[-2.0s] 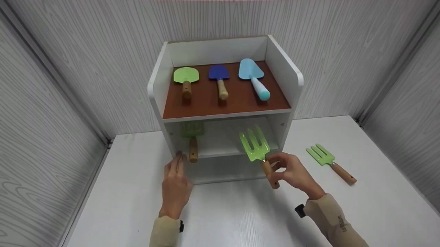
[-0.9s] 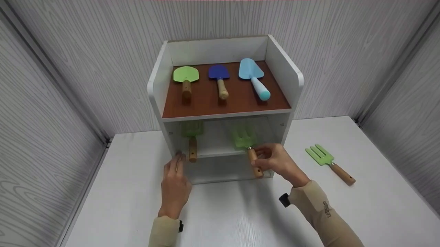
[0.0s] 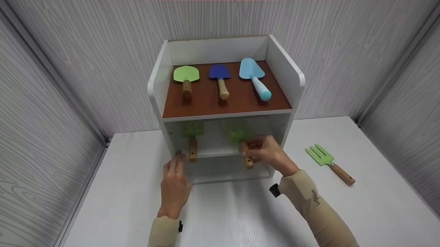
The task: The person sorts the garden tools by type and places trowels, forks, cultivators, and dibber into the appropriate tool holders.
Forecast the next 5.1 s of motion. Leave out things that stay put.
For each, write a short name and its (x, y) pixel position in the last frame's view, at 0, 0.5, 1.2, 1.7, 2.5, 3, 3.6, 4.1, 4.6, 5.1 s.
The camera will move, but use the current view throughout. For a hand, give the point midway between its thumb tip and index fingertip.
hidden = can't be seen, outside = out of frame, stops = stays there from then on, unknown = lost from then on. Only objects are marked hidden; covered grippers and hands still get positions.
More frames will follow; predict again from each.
green garden fork with wooden handle: (242, 141) (235, 137) (230, 134) stops
right hand: (240, 147) (232, 144) (227, 140) (231, 139) (249, 147) (261, 153) (274, 156) (281, 156) (289, 155) (294, 153)

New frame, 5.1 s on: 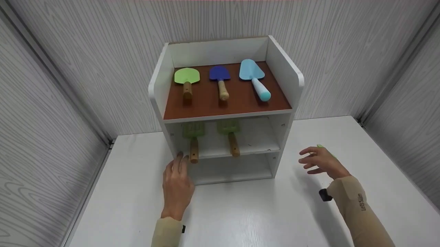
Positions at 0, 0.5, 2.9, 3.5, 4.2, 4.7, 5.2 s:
green garden fork with wooden handle: (333, 163) (333, 163) hidden (327, 166) (321, 165) (320, 162) (318, 160)
right hand: (296, 153) (306, 154) unknown

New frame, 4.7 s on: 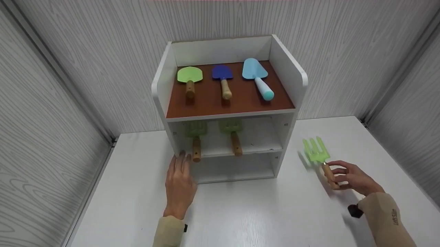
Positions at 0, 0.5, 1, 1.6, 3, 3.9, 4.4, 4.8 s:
green garden fork with wooden handle: (322, 162) (321, 160) (318, 163) (314, 165) (303, 168) (295, 168) (282, 163) (276, 157)
right hand: (324, 169) (323, 168) (320, 171) (317, 172) (306, 175) (298, 176) (288, 172) (281, 166)

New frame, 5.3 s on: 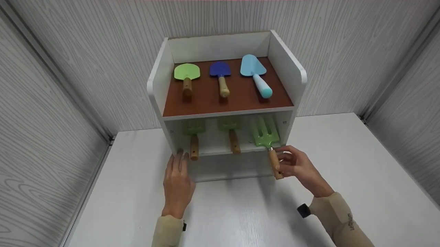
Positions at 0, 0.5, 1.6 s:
green garden fork with wooden handle: (269, 147) (264, 144) (261, 131)
right hand: (271, 156) (269, 153) (266, 147)

